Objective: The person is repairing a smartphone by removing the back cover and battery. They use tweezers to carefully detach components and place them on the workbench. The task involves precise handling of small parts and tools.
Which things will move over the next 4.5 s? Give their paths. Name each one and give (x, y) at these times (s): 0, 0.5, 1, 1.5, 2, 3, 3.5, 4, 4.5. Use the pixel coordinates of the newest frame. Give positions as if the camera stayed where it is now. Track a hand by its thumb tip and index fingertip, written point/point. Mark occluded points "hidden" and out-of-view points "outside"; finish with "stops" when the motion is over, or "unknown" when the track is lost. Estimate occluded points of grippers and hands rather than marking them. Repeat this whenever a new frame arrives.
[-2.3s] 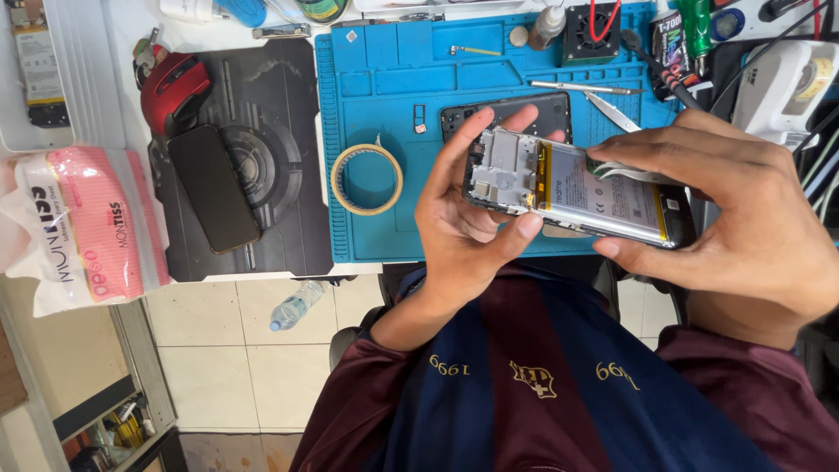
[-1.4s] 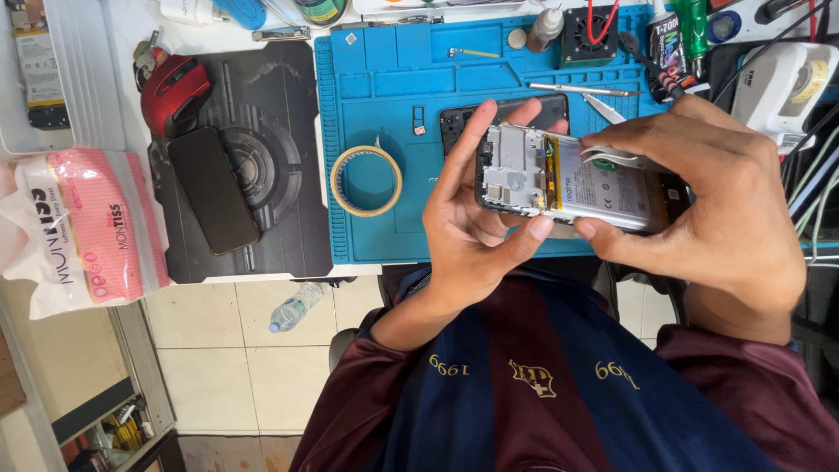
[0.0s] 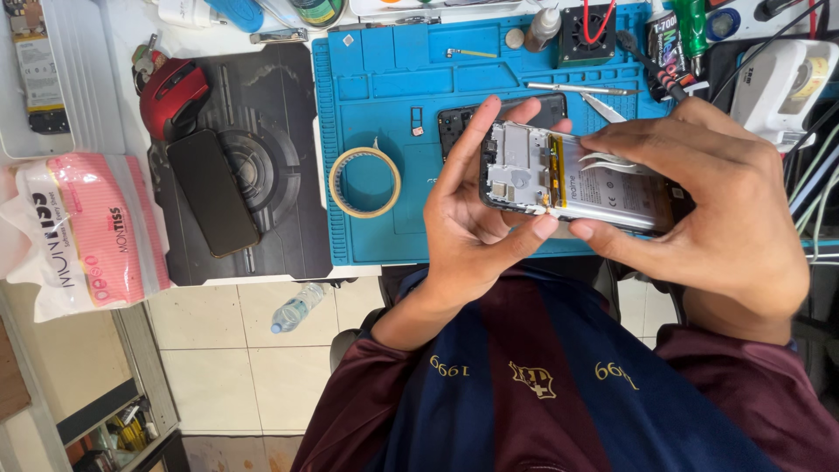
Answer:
opened smartphone with exposed battery: (585, 178) (584, 180) (583, 179) (581, 186) (576, 209) (593, 164) (623, 181) (604, 187) (598, 182)
curved metal tweezers: (632, 167) (636, 170) (631, 175) (623, 172) (609, 187) hidden hidden (636, 150) (636, 150)
left hand: (551, 217)/(493, 107) (538, 215)/(491, 108) (541, 212)/(500, 109) (551, 228)/(554, 210) (541, 242)/(557, 229) (554, 181)/(553, 171) (564, 214)/(562, 203) (561, 232)/(567, 221) (559, 228)/(562, 224)
right hand: (581, 227)/(604, 142) (582, 230)/(601, 142) (588, 227)/(601, 146) (586, 227)/(584, 160) (584, 242)/(574, 187) (640, 166)/(643, 151) (721, 181)/(735, 140) (607, 220)/(594, 218) (607, 216)/(595, 204)

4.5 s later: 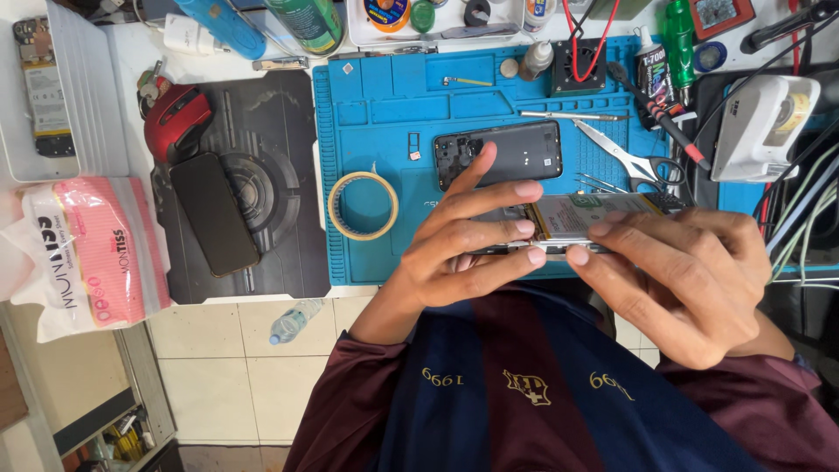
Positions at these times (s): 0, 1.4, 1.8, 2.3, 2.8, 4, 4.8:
opened smartphone with exposed battery: (581, 220) (584, 215) (581, 215) (583, 210) (572, 203) (558, 202) (556, 188)
left hand: (545, 262)/(547, 261) (537, 252)/(483, 131) (545, 265)/(469, 147) (559, 273)/(471, 132) (541, 254)/(473, 108) (544, 251)/(443, 129) (527, 231)/(439, 101)
right hand: (590, 252)/(577, 243) (602, 255)/(590, 256) (594, 252)/(572, 278) (584, 261)/(573, 270) (589, 257)/(609, 267) (577, 260)/(600, 267) (572, 243)/(594, 250)

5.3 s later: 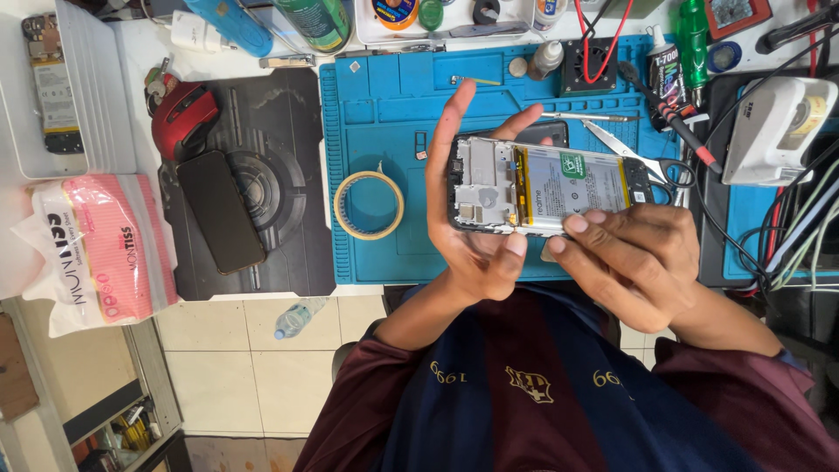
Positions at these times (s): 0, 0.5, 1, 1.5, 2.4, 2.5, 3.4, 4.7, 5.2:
opened smartphone with exposed battery: (549, 189) (544, 190) (547, 197) (554, 172) (570, 217) (571, 220) (577, 228) (568, 222) (569, 226)
left hand: (522, 234)/(447, 108) (518, 238)/(439, 125) (511, 245)/(442, 121) (526, 222)/(488, 96) (499, 218)/(563, 186) (501, 220)/(566, 188) (508, 229)/(565, 205) (499, 226)/(553, 196) (502, 231)/(561, 202)
right hand: (561, 245)/(557, 239) (561, 240)/(562, 233) (565, 251)/(561, 244) (567, 235)/(560, 232) (522, 268)/(551, 226) (524, 270)/(551, 225) (508, 274)/(529, 236) (513, 267)/(529, 233) (518, 269)/(534, 243)

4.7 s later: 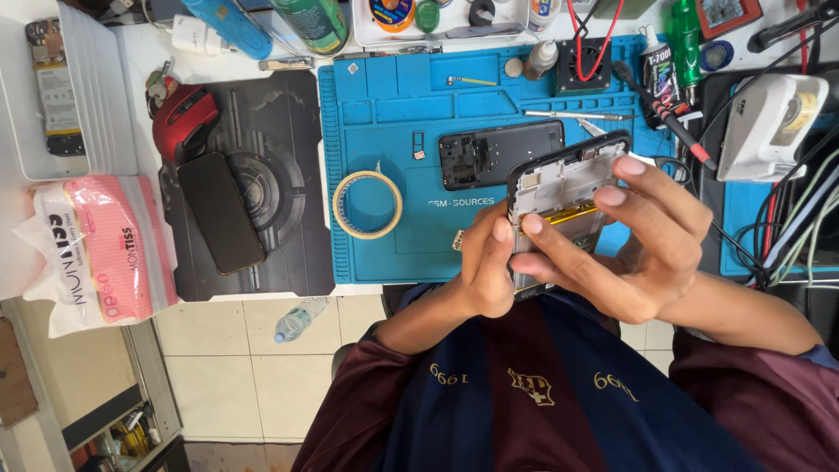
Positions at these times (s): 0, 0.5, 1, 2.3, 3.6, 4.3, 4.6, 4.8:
left hand: (498, 223)/(551, 193) (501, 227)/(559, 199) (506, 237)/(559, 207) (497, 234)/(547, 196) (529, 227)/(564, 203) (534, 227)/(564, 201) (524, 221)/(564, 200) (527, 210)/(567, 192)
right hand: (512, 262)/(528, 228) (518, 264)/(532, 238) (522, 263)/(531, 239) (521, 258)/(533, 234) (541, 211)/(572, 147) (533, 223)/(548, 162) (540, 209)/(545, 151) (549, 203)/(540, 141)

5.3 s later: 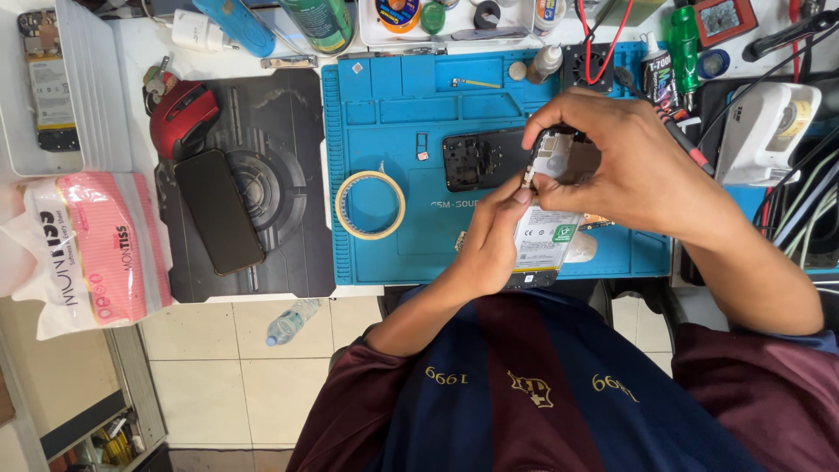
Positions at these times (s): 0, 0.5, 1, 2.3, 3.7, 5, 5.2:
opened smartphone with exposed battery: (551, 210) (549, 211) (551, 211) (542, 216) (544, 212) (556, 231) (555, 231)
left hand: (521, 191)/(558, 183) (518, 189)/(551, 187) (520, 192)/(558, 184) (521, 193)/(553, 196) (506, 201)/(544, 169) (513, 218)/(550, 180) (514, 217)/(548, 182)
right hand: (539, 191)/(532, 138) (537, 184)/(525, 140) (543, 188)/(537, 140) (535, 187)/(526, 172) (517, 251)/(539, 197) (528, 252)/(539, 209) (533, 247)/(534, 203)

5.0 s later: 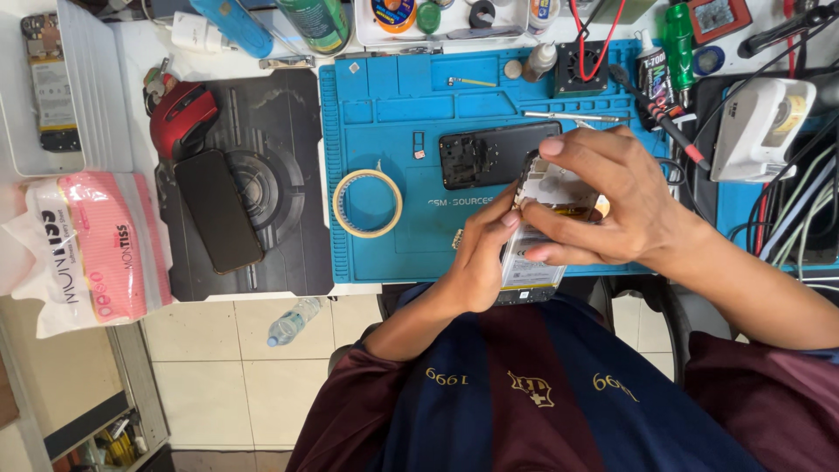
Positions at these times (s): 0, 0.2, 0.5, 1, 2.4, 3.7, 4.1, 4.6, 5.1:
opened smartphone with exposed battery: (551, 227) (550, 227) (555, 224) (490, 171) (549, 239) (546, 236) (546, 235) (545, 236) (539, 236)
curved metal tweezers: hidden hidden hidden hidden (586, 212) (569, 209) stops
left hand: (509, 214)/(545, 176) (509, 213)/(543, 179) (509, 203)/(557, 187) (448, 143)/(508, 121) (499, 224)/(548, 197) (498, 221)/(544, 194) stops
right hand: (524, 248)/(533, 205) (528, 242)/(529, 199) (592, 234)/(575, 176) (591, 186)/(600, 165) (569, 221)/(556, 201) (554, 217)/(543, 197) (558, 219)/(539, 195) (551, 218)/(543, 198) (556, 217)/(546, 197)

